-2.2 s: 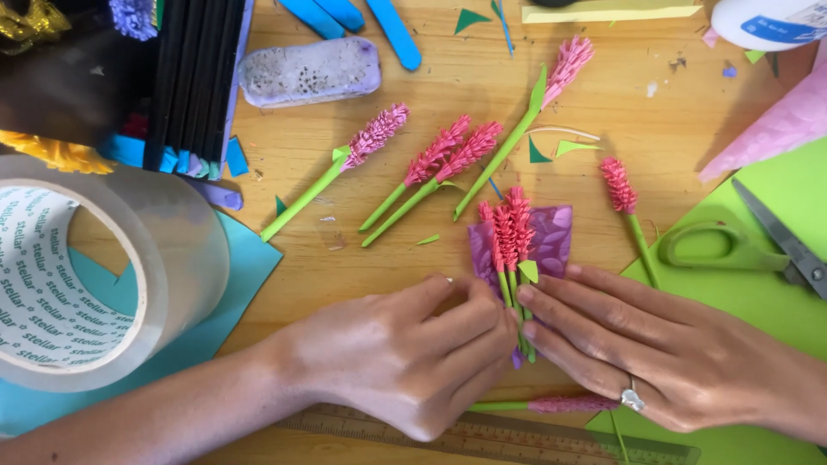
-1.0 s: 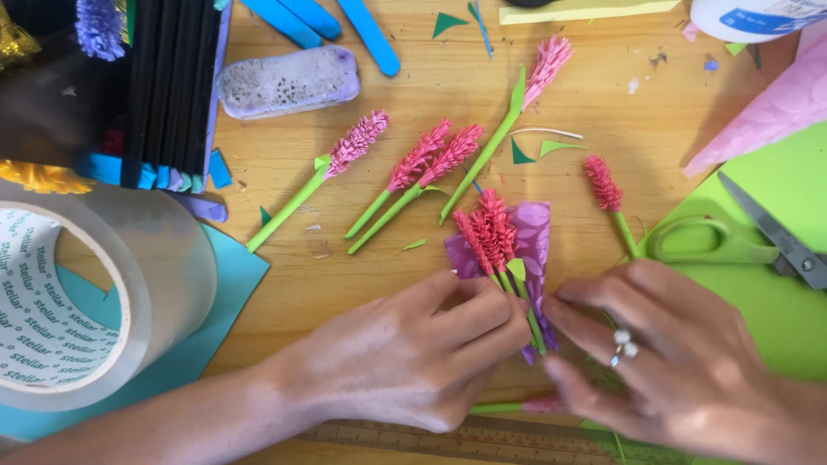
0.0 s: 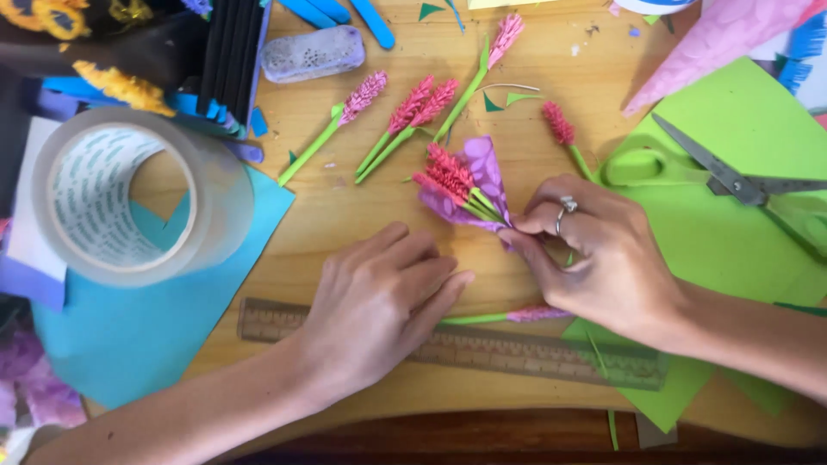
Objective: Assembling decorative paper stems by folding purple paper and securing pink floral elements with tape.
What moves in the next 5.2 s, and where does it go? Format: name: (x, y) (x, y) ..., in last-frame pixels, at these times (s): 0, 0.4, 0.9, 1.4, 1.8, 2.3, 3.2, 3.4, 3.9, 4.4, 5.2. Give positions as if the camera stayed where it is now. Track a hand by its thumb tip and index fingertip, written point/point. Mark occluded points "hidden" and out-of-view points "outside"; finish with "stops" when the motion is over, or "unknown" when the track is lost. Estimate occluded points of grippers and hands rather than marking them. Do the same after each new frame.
bunch of pink paper flowers with green stems: (461, 189) (449, 167) (457, 168) (450, 159) (545, 75) (597, 23) (558, 56) (544, 50) (568, 31) (580, 44) (629, 350)
purple patterned wrapping paper: (474, 187) (482, 173) (469, 165) (458, 161) (540, 79) (587, 38) (574, 75) (556, 71) (567, 72) (569, 96) (583, 297)
left hand: (468, 271)/(450, 273) (481, 266)/(500, 242) (510, 214)/(520, 226) (501, 212)/(515, 226) (540, 188)/(557, 192) (578, 134)/(587, 101) (539, 147)/(537, 124) (529, 139)/(522, 117) (542, 154)/(557, 116) (540, 155)/(539, 132) (581, 275)/(599, 248)
right hand: (506, 238)/(511, 240) (505, 226)/(509, 239) (515, 227)/(513, 249) (510, 219)/(496, 206) (546, 175)/(552, 163) (590, 124)/(582, 98) (555, 152)/(553, 138) (557, 152)/(529, 127) (555, 142)/(561, 116) (540, 169)/(537, 137) (593, 229)/(590, 231)

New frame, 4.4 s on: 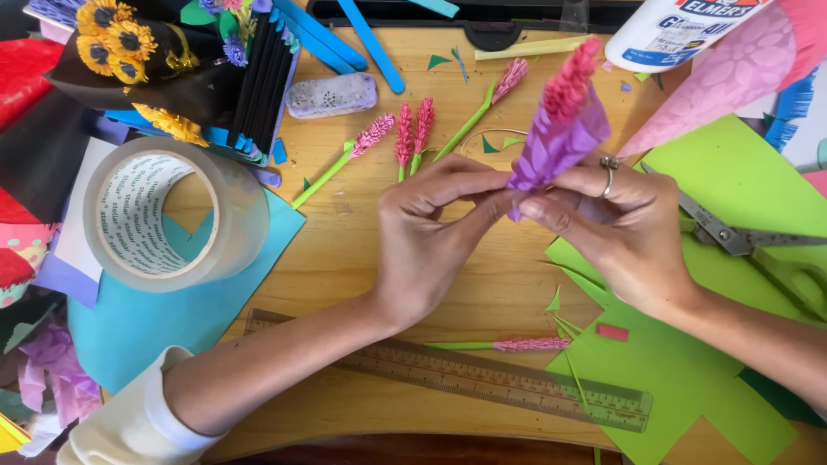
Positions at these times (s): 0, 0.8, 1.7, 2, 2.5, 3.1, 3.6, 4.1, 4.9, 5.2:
bunch of pink paper flowers with green stems: (563, 103) (600, 391) (541, 131) (534, 129) (514, 129) (624, 139) (602, 286) (614, 281) stops
purple patterned wrapping paper: (558, 145) (563, 334) (552, 142) (543, 137) (511, 138) (515, 168) (469, 228) stops
roll of clear packing tape: (174, 216) (174, 216) (174, 216) (174, 216) (174, 216) (174, 216) (174, 216) (174, 216) (514, 317) (548, 399)
left hand: (522, 199)/(521, 180) (540, 313)/(561, 289) (523, 184)/(528, 190) (523, 192)/(527, 165) (525, 200)/(517, 172) (517, 222)/(511, 181) (426, 254)/(420, 179) (202, 280)/(169, 214) outside outside
right hand: (527, 210)/(525, 181) (574, 268)/(567, 271) (531, 200)/(534, 191) (534, 194)/(540, 178) (539, 189)/(571, 163) (592, 202)/(592, 201) (648, 304)/(631, 278) (650, 290)/(637, 249) outside/(540, 426) outside

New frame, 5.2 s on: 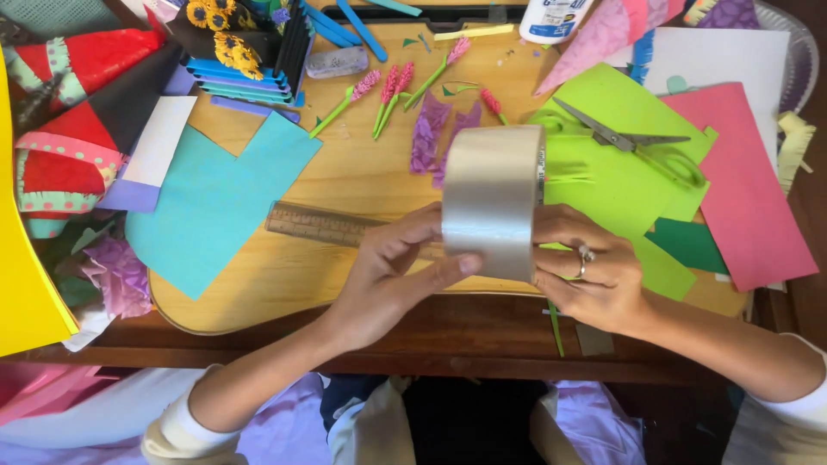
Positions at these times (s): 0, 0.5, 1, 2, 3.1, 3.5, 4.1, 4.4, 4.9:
roll of clear packing tape: (492, 203) (514, 266) (493, 216) (470, 184) (512, 131) (519, 94) (510, 100) (511, 93) (511, 93)
left hand: (479, 266)/(489, 226) (501, 283)/(532, 247) (489, 304)/(492, 253) (443, 265)/(437, 238) (484, 204)/(493, 179) (490, 144)/(492, 142) (466, 133)/(485, 132) (466, 118)/(483, 119) (467, 116)/(492, 102)
right hand: (524, 267)/(521, 261) (568, 278)/(551, 264) (502, 315)/(487, 304) (489, 149)/(470, 109) (536, 116)/(532, 89) (547, 120)/(542, 108) (541, 86)/(544, 48) (551, 123)/(552, 69) (552, 124)/(553, 60)

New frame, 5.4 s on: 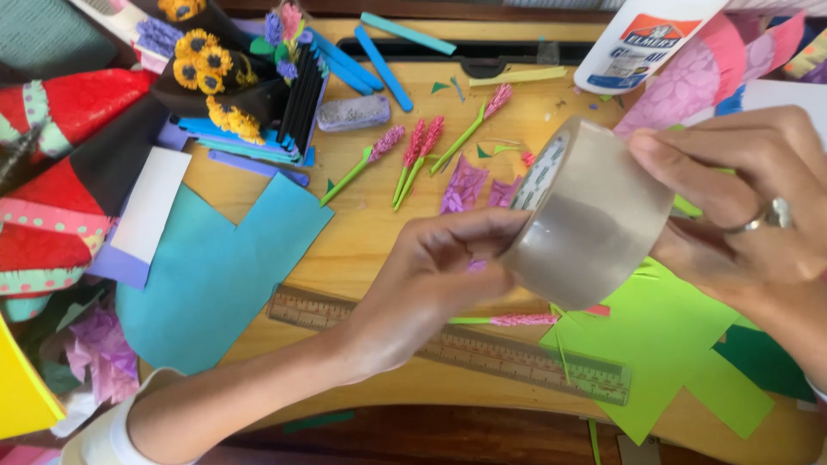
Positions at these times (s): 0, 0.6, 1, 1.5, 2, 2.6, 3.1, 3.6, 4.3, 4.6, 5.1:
roll of clear packing tape: (588, 213) (494, 183) (486, 182) (474, 178) (406, 228) (401, 273) (412, 278) (386, 258) (378, 294) (386, 267) (396, 277)
left hand: (528, 288)/(556, 230) (526, 258)/(518, 224) (514, 258)/(508, 239) (502, 254)/(501, 228) (446, 293)/(436, 239) (416, 297)/(413, 259) (426, 307)/(411, 252) (417, 266)/(355, 256) (391, 244)/(409, 229) (384, 232)/(389, 215) (381, 253)/(380, 240)
right hand: (614, 178)/(643, 137) (522, 242)/(534, 190) (535, 235)/(532, 225) (527, 230)/(538, 221) (451, 271)/(471, 284) (409, 243)/(434, 243) (470, 244)/(542, 199) (376, 218)/(369, 178) (478, 242)/(407, 154) (424, 206)/(390, 189) (422, 204)/(382, 193)

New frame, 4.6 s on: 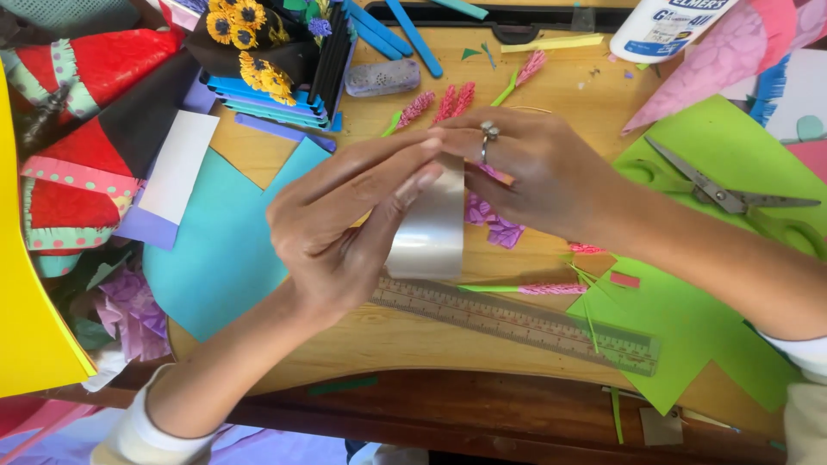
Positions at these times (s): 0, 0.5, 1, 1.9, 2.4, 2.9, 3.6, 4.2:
roll of clear packing tape: (424, 220) (431, 233) (425, 212) (450, 236) (439, 212) (435, 178) (444, 170) (422, 160)
green-handled scissors: (718, 196) (718, 196) (718, 196) (715, 193) outside outside outside (690, 111)
left hand: (429, 178)/(437, 157) (425, 199)/(425, 184) (414, 138)/(423, 130) (394, 201)/(426, 188) (411, 220)/(434, 169) (426, 204)/(447, 168) (432, 190)/(437, 69) (414, 172)/(418, 43)
right hand: (458, 164)/(427, 142) (453, 166)/(416, 151) (533, 153)/(508, 88) (763, 239)/(782, 227) outside outside/(795, 209) (809, 194)/(765, 142) (709, 204)/(731, 107)

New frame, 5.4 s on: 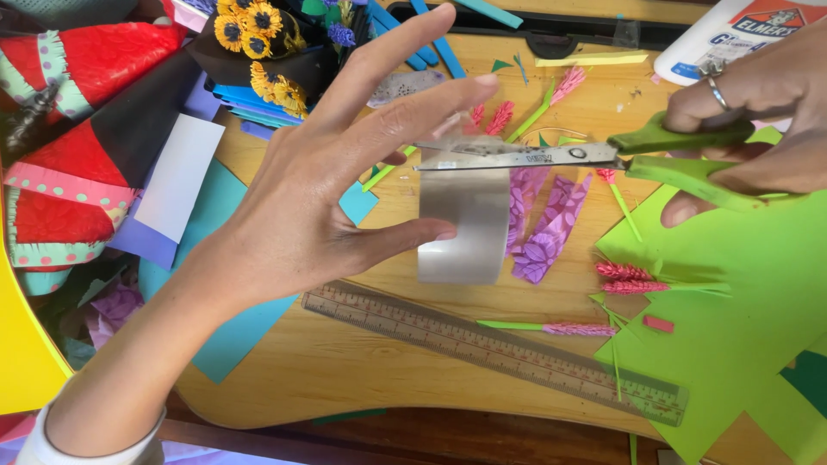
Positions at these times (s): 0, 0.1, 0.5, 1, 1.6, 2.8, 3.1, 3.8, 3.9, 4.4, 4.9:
purple patterned wrapping paper: (543, 220) (543, 220) (543, 220) (543, 220) (543, 220) (543, 220) (543, 220) (543, 220) (543, 220) (543, 220) (519, 186)
roll of clear packing tape: (463, 216) (463, 215) (462, 217) (463, 214) (465, 216) (457, 239) (288, 188) (255, 209) stops
green-handled scissors: (597, 155) (598, 155) (593, 158) (572, 154) (558, 156) hidden hidden (753, 159) stops
cut strip of clear tape: hidden hidden hidden hidden hidden (430, 102) (347, 130) (574, 288) (603, 293) (623, 323) (564, 249)
left hand: (457, 222)/(479, 94) (458, 222)/(478, 93) (456, 223)/(483, 96) (458, 219)/(483, 90) (459, 219)/(479, 89) (444, 298)/(349, 54) (276, 278)/(306, 34) (454, 384)/(598, 255) (473, 380)/(631, 270) (458, 261)/(536, 182) (487, 243)/(506, 224)
right hand: (677, 217)/(707, 184) (676, 216)/(712, 185) (683, 195)/(699, 192) (666, 216)/(676, 172) (654, 197)/(673, 168) unknown

